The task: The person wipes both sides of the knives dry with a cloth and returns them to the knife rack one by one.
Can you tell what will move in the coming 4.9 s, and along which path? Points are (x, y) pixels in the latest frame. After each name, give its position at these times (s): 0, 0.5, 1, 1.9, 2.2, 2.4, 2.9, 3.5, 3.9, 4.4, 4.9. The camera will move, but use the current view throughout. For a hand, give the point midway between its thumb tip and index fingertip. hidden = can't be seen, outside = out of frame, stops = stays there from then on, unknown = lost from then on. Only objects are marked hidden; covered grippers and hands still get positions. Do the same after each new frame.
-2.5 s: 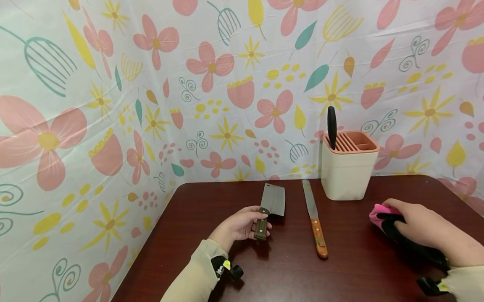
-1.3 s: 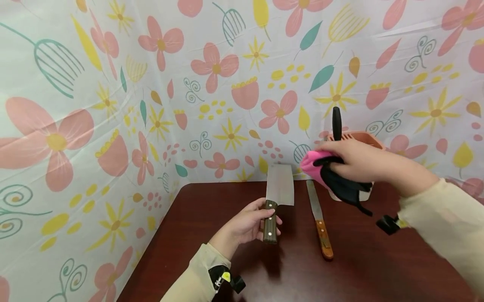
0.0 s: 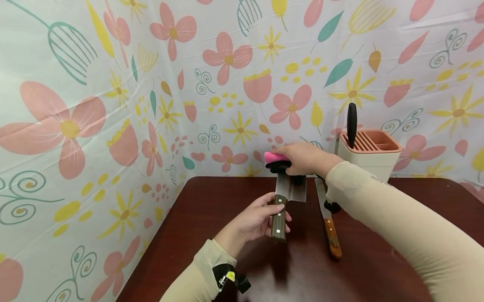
cleaver with dark wooden handle: (286, 195) (285, 195) (285, 195) (279, 196) (277, 196) (276, 200) (276, 202) (283, 192) (284, 193) (282, 194) (279, 192)
pink and black cloth: (281, 165) (279, 165) (279, 164) (272, 181) (272, 184) (275, 186) (289, 186) (287, 139) (280, 158) (278, 166) (275, 175)
left hand: (293, 202) (292, 203) (292, 202) (287, 195) (285, 195) (286, 196) (286, 195) (290, 200) (291, 201) (290, 200) (287, 198)
right hand: (286, 161) (289, 160) (287, 159) (282, 179) (282, 184) (285, 188) (293, 183) (295, 140) (290, 152) (288, 162) (285, 170)

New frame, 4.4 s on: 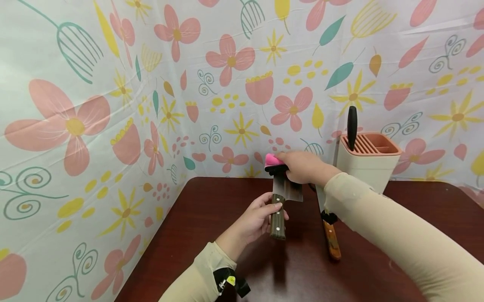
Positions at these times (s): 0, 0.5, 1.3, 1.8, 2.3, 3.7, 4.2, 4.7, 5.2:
pink and black cloth: (278, 167) (275, 176) (274, 184) (280, 187) (293, 153) (280, 174) (280, 183) (281, 188) (295, 168)
right hand: (289, 163) (285, 171) (284, 182) (288, 187) (302, 152) (288, 168) (290, 181) (290, 186) (299, 164)

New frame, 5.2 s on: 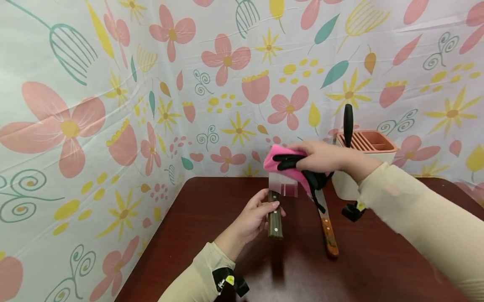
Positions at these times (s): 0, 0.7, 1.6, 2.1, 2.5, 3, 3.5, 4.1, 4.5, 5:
cleaver with dark wooden handle: (280, 190) (279, 190) (279, 191) (275, 198) (274, 195) (275, 176) (276, 180) (276, 188) (276, 189) (278, 176)
pink and black cloth: (292, 166) (276, 155) (279, 176) (279, 184) (284, 182) (273, 193) (272, 201) (274, 228) (277, 236) (276, 198)
left hand: (288, 198) (286, 198) (286, 198) (284, 197) (280, 192) (276, 189) (275, 190) (279, 192) stops
right hand: (295, 162) (287, 150) (288, 174) (288, 183) (292, 180) (283, 191) (285, 200) (289, 222) (285, 229) (286, 193)

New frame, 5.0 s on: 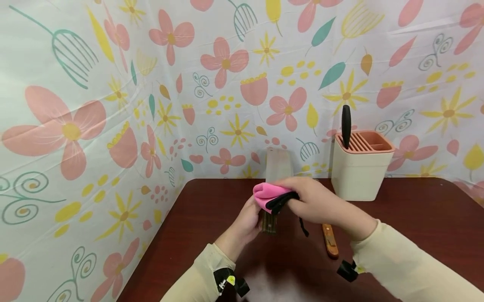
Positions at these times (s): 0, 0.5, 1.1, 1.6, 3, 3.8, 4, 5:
cleaver with dark wooden handle: (277, 177) (277, 182) (278, 189) (276, 189) (259, 188) stops
pink and black cloth: (275, 198) (269, 203) (268, 222) (267, 233) (289, 224) (297, 221) (299, 220) (304, 177)
left hand: (278, 194) (276, 193) (278, 192) (276, 192) (267, 193) (270, 196) (271, 197) (274, 199)
right hand: (284, 194) (280, 200) (281, 219) (280, 228) (297, 220) (307, 217) (308, 217) (315, 174)

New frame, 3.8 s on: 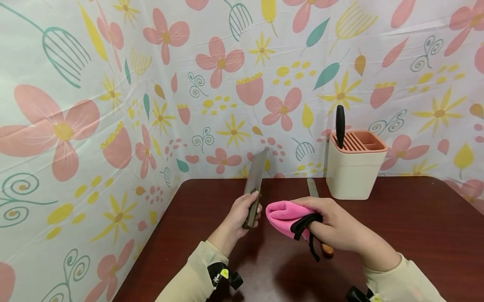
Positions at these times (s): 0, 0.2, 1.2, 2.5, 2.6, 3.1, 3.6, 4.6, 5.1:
cleaver with dark wooden handle: (254, 187) (254, 186) (256, 185) (266, 190) (266, 190) (266, 190) (266, 191) (266, 199) (266, 189)
pink and black cloth: (292, 221) (294, 219) (299, 176) (262, 154) (263, 154) (261, 164) (260, 176) (263, 187) (276, 167)
left hand: (266, 196) (267, 196) (270, 199) (279, 205) (280, 205) (280, 206) (281, 206) (281, 203) (278, 202)
right hand: (302, 216) (303, 216) (310, 173) (274, 150) (275, 151) (273, 162) (272, 173) (271, 186) (280, 165)

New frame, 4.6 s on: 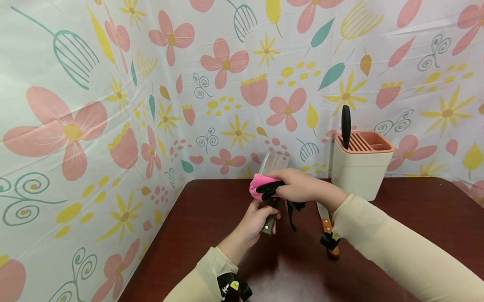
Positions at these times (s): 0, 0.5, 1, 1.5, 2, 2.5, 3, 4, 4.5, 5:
cleaver with dark wooden handle: (271, 200) (270, 190) (271, 190) (270, 190) (269, 190) (271, 196) (274, 168) (274, 191) stops
pink and black cloth: (268, 188) (281, 167) (277, 144) (267, 157) (263, 171) (262, 184) (265, 191) (277, 148) (270, 163) (272, 178)
left hand: (286, 204) (282, 203) (284, 204) (284, 204) (283, 204) (285, 203) (286, 207) (283, 198) (283, 198) (280, 196)
right hand: (275, 186) (285, 165) (289, 144) (279, 155) (274, 167) (274, 180) (275, 189) (289, 146) (280, 161) (280, 176)

